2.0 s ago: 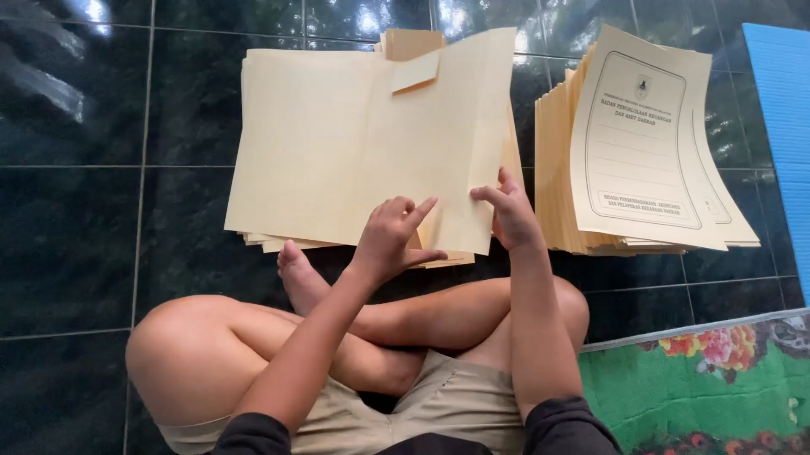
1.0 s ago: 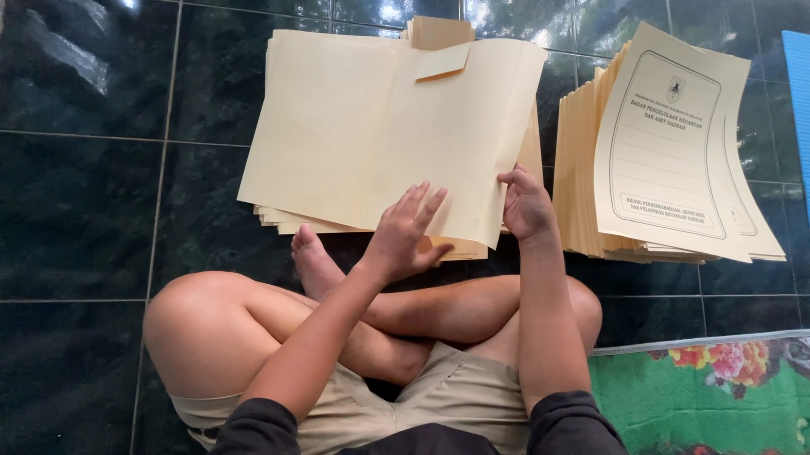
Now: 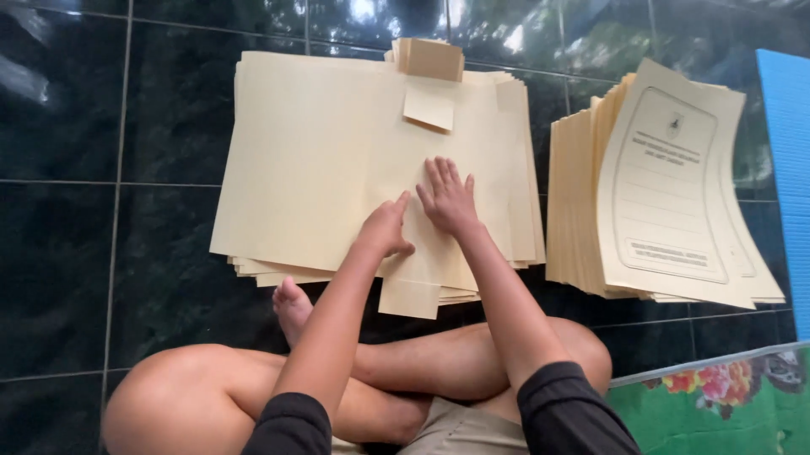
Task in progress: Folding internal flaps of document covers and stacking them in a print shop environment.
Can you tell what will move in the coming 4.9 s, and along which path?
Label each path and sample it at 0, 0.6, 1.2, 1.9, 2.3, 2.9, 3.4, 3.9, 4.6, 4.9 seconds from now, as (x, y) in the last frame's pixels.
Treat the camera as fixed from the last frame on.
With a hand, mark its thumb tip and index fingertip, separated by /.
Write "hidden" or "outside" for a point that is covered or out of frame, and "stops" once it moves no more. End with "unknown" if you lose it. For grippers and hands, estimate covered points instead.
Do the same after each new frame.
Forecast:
cream printed document folder: (367, 171) (371, 163) (370, 164) (377, 165) (372, 180) (384, 173) (335, 170) stops
cream printed document folder: (667, 183) (667, 183) (667, 183) (667, 183) (667, 183) (667, 183) (667, 183) (666, 194) (474, 171) (452, 176)
left hand: (411, 254)/(405, 194) (411, 245)/(408, 191) (411, 245)/(408, 190) (417, 249)/(414, 201) (398, 293)/(406, 244) (407, 309)/(397, 265) (493, 273)/(489, 259) (606, 246)/(606, 234) (398, 250)/(396, 226) (401, 264)/(404, 240)
right hand: (419, 186)/(428, 163) (399, 127)/(421, 99) (388, 115)/(410, 93) (468, 172)/(482, 151) (472, 235)/(486, 218) (505, 230)/(498, 220) (572, 206)/(577, 190) (650, 214)/(650, 205) (586, 200)/(585, 188) (525, 202)/(519, 189)

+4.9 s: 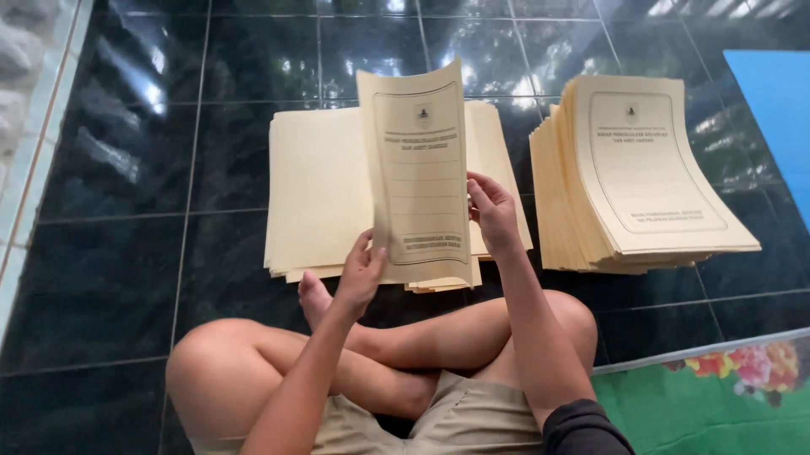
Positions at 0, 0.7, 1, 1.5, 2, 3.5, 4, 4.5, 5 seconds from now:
cream printed document folder: (420, 179) (406, 170) (381, 171) (410, 168) (388, 174) (371, 189) (363, 177) stops
left hand: (381, 250)/(383, 231) (389, 244)/(376, 212) (419, 261)/(388, 219) (375, 233)/(381, 227) (304, 209)/(278, 185) (403, 258)/(423, 237) (393, 265)/(409, 240) (394, 256)/(394, 218) (415, 266)/(411, 238)
right hand: (468, 183)/(464, 175) (445, 193)/(438, 191) (379, 207)/(392, 211) (447, 186)/(449, 184) (445, 184)/(479, 176) (448, 190)/(453, 174) (460, 190)/(459, 180) (454, 196)/(451, 184) (475, 211)/(501, 188)

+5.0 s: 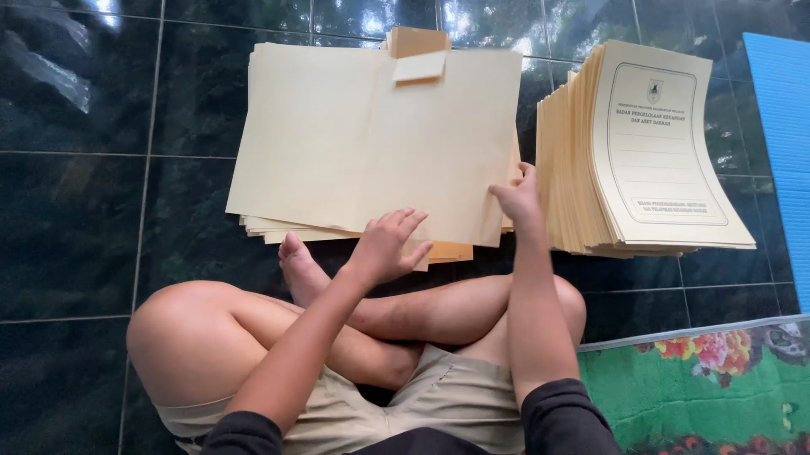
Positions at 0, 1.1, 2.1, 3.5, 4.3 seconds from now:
cream printed document folder: (372, 142) (376, 157) (374, 162) (372, 153) (325, 147)
left hand: (428, 244)/(424, 214) (399, 182)/(393, 156) (399, 189)/(387, 161) (417, 256)/(405, 215) (627, 224)/(603, 228)
right hand: (490, 187)/(520, 165) (396, 119)/(414, 100) (424, 117)/(438, 103) (503, 205)/(512, 196) (736, 231)/(726, 229)

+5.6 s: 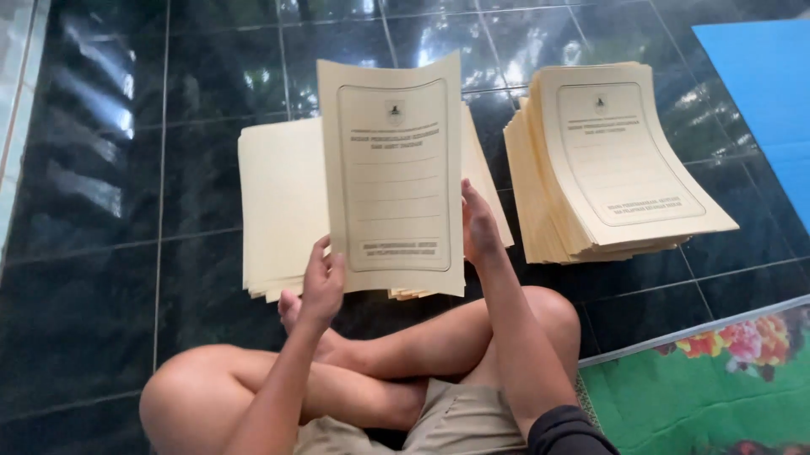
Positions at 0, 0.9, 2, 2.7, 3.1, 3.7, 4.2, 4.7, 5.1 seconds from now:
cream printed document folder: (394, 177) (369, 190) (421, 178) (357, 196) (357, 200) (351, 196) (346, 198) (349, 195) (354, 192)
left hand: (338, 258)/(333, 239) (370, 268)/(352, 239) (377, 269)/(375, 244) (355, 260)/(337, 229) (390, 293)/(387, 253) (388, 302)/(379, 248) (374, 278)/(372, 234) (383, 281)/(383, 242) (395, 275)/(393, 249)
right hand: (467, 181)/(445, 177) (371, 227)/(385, 202) (441, 185)/(440, 175) (453, 187)/(446, 187) (433, 193)/(473, 183) (425, 194)/(433, 198) (407, 214)/(428, 227) (425, 207)/(441, 222) (431, 233)/(443, 219)

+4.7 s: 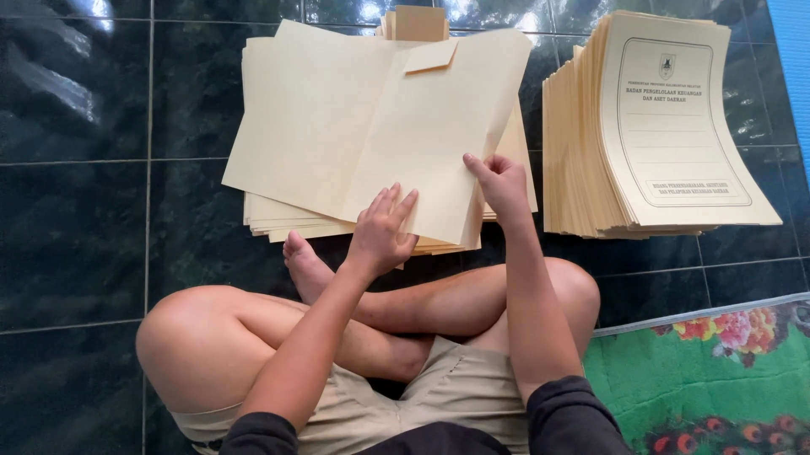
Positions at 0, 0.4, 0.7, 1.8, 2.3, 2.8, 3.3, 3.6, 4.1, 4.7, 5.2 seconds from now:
cream printed document folder: (373, 130) (374, 128) (363, 134) (373, 152) (372, 151) (367, 149) (364, 135) (374, 134) (371, 125) (372, 122) (383, 139)
left hand: (413, 233)/(417, 191) (418, 226)/(417, 198) (407, 197)/(395, 157) (395, 183)/(390, 161) (394, 179)/(392, 163) (393, 177)/(391, 161) (396, 210)/(396, 192) (375, 232)/(379, 230) (386, 225)/(370, 216) (378, 204)/(355, 175) (418, 251)/(396, 197)
right hand: (468, 158)/(482, 177) (462, 186)/(475, 173) (414, 175)/(421, 152) (384, 78)/(399, 59) (390, 77)/(427, 61) (385, 81)/(408, 56) (397, 181)/(412, 152) (428, 204)/(422, 193) (398, 215)/(424, 223) (448, 197)/(473, 193) (498, 168)/(517, 152)

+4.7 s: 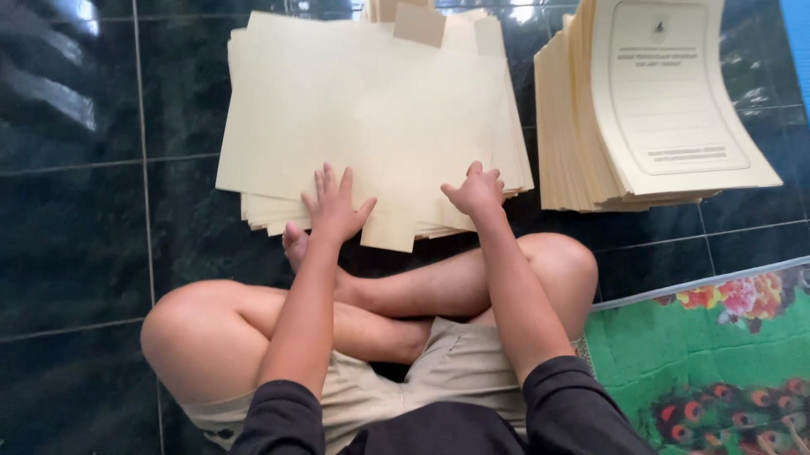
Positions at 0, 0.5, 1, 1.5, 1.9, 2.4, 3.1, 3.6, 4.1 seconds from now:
cream printed document folder: (364, 116) (377, 132) (359, 131) stops
cream printed document folder: (668, 91) (668, 91) (668, 91) (668, 91) (656, 108) (476, 85) (434, 102) (426, 102) (396, 96)
left hand: (374, 200)/(349, 171) (417, 244)/(392, 191) (462, 205)/(455, 193) (644, 152)/(615, 172) (626, 157)/(614, 168) (408, 150)/(405, 138) (375, 196)/(372, 167) (400, 198)/(396, 197) (298, 156)/(295, 166)
right hand: (445, 187)/(470, 181) (494, 153)/(513, 135) (550, 132)/(556, 130) (743, 167)/(743, 172) (723, 148)/(721, 154) (549, 120)/(562, 116) (438, 168)/(449, 145) (441, 153)/(425, 149) (468, 145)/(485, 136)

